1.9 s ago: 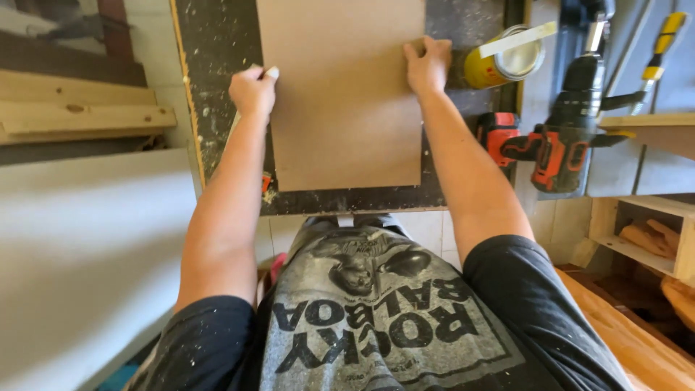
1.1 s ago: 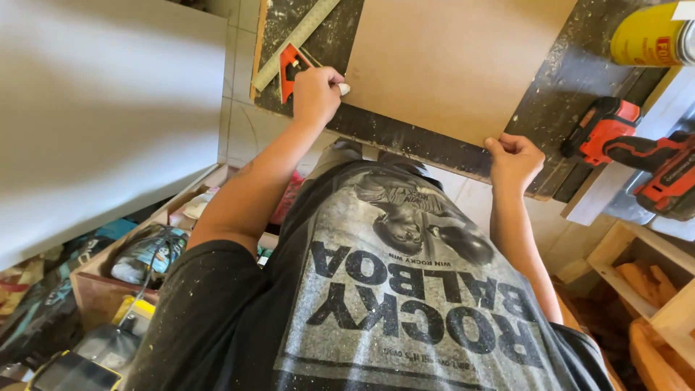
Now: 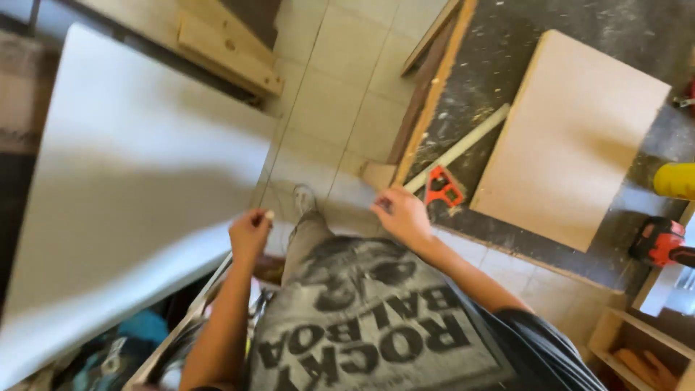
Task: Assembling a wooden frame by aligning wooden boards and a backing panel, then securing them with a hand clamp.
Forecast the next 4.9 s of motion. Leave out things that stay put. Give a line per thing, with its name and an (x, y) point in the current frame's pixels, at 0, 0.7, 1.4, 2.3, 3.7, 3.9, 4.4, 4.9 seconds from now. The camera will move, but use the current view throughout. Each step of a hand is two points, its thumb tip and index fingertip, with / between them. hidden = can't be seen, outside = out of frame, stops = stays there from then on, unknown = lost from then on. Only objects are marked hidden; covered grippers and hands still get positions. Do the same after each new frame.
left hand: (271, 221)/(271, 217) (229, 63)/(230, 63) outside outside outside outside outside outside
right hand: (375, 212)/(381, 207) (336, 74)/(344, 71) outside outside outside outside outside outside

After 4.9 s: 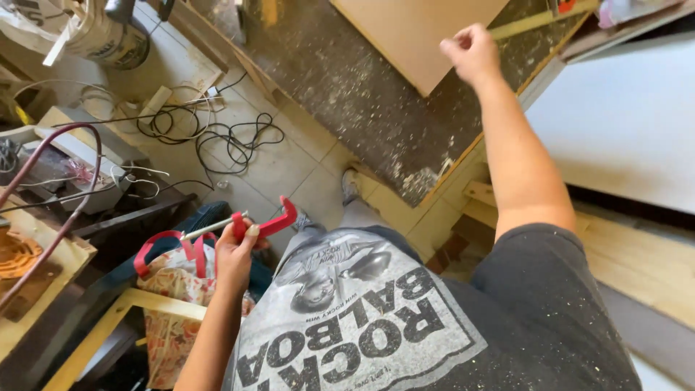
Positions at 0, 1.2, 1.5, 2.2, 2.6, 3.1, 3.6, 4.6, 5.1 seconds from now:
brown MDF backing panel: (421, 27) (376, 61) (366, 86) (350, 88) stops
red C-clamp: (267, 226) (275, 243) (266, 229) (251, 158) (329, 103) (290, 84) (281, 98) stops
left hand: (255, 229)/(252, 229) (267, 248)/(267, 242) (264, 235)/(266, 228) (239, 151)/(238, 148) (313, 91)/(313, 86) (277, 60)/(262, 58) (345, 51)/(341, 47) (489, 2)/(482, 0) (503, 5)/outside
right hand: (443, 44)/(456, 42) (426, 38)/outside (427, 68)/(460, 29) (308, 195)/(306, 204) (340, 213)/(337, 212) (426, 248)/(420, 251) (495, 204)/(491, 206) outside outside

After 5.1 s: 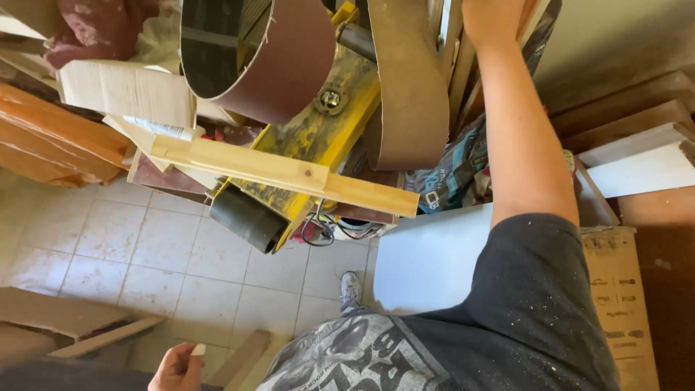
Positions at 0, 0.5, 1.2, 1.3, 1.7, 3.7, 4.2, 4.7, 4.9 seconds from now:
pale wooden plank: hidden hidden hidden (427, 113) (435, 88) hidden outside outside outside
left hand: (199, 357)/(197, 347) (200, 354)/(199, 352) (191, 345)/(191, 340) (194, 345)/(195, 338) (205, 348)/(206, 343) outside/(426, 368) outside outside outside
right hand: (474, 16)/(484, 26) (457, 25)/(459, 39) (442, 160)/(425, 125) (439, 152)/(423, 135) (440, 153)/(437, 153) unknown

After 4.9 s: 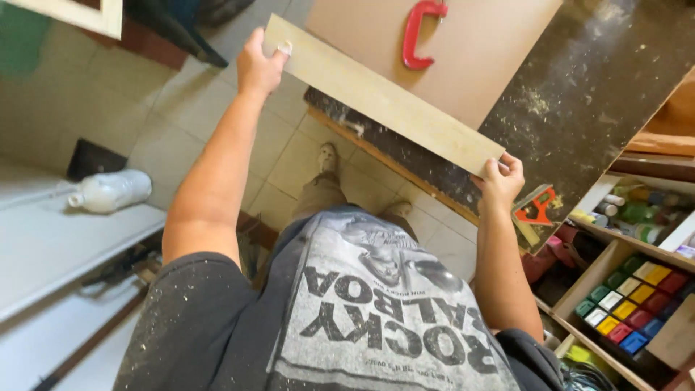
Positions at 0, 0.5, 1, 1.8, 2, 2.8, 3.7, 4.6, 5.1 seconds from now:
red C-clamp: (414, 35) (414, 35) (414, 35) (419, 21) (431, 9) (282, 63) (257, 60) (289, 69) (319, 59)
pale wooden plank: (384, 100) (394, 74) (395, 77) (393, 66) (392, 64) (370, 45) (375, 53) stops
left hand: (286, 44)/(277, 39) (299, 3)/outside (302, 9)/(293, 3) outside (272, 2)/outside (260, 61)/(262, 57) (243, 47)/(245, 58) (273, 76)/(276, 64) (292, 66)/(300, 54)
right hand: (493, 160)/(499, 154) (498, 130)/(505, 127) (510, 121)/(517, 121) (411, 31)/(427, 28) (427, 18)/(435, 16) (326, 53)/(334, 23) (313, 77)/(314, 49) (240, 22)/(240, 25) (317, 47)/(312, 24)

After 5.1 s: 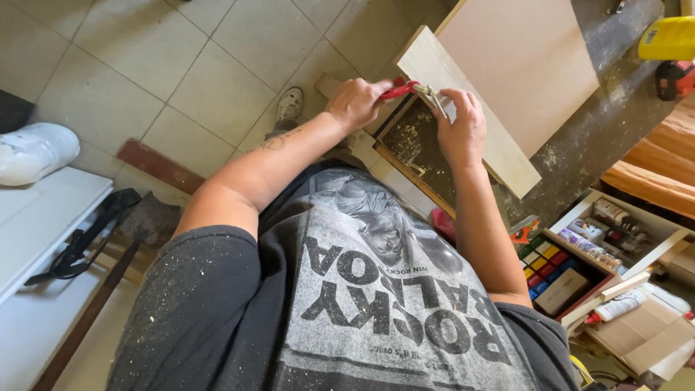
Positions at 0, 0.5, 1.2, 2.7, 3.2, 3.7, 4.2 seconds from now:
red C-clamp: (400, 90) (415, 94) (426, 84) (422, 75) stops
left hand: (385, 103)/(395, 93) (399, 93)/(406, 85) (405, 85)/(403, 87) (400, 84)/(404, 76) stops
right hand: (437, 110)/(443, 91) (443, 114)/(457, 87) (485, 57)/(484, 73) (454, 138)/(450, 90) (468, 125)/(482, 71) (458, 147)/(459, 99) (468, 125)/(485, 63)

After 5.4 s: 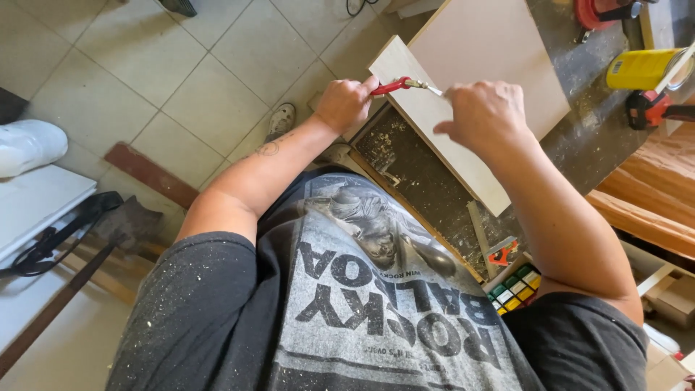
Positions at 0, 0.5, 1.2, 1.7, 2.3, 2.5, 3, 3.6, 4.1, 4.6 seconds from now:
right hand: (428, 132)/(443, 96) (422, 135)/(420, 109) (409, 121)/(403, 111) (431, 88)/(454, 96) (410, 75)/(432, 90) (447, 64)/(450, 68) (432, 108)/(430, 95) (433, 97)/(434, 73) (438, 100)/(412, 83) (403, 71)/(427, 82)

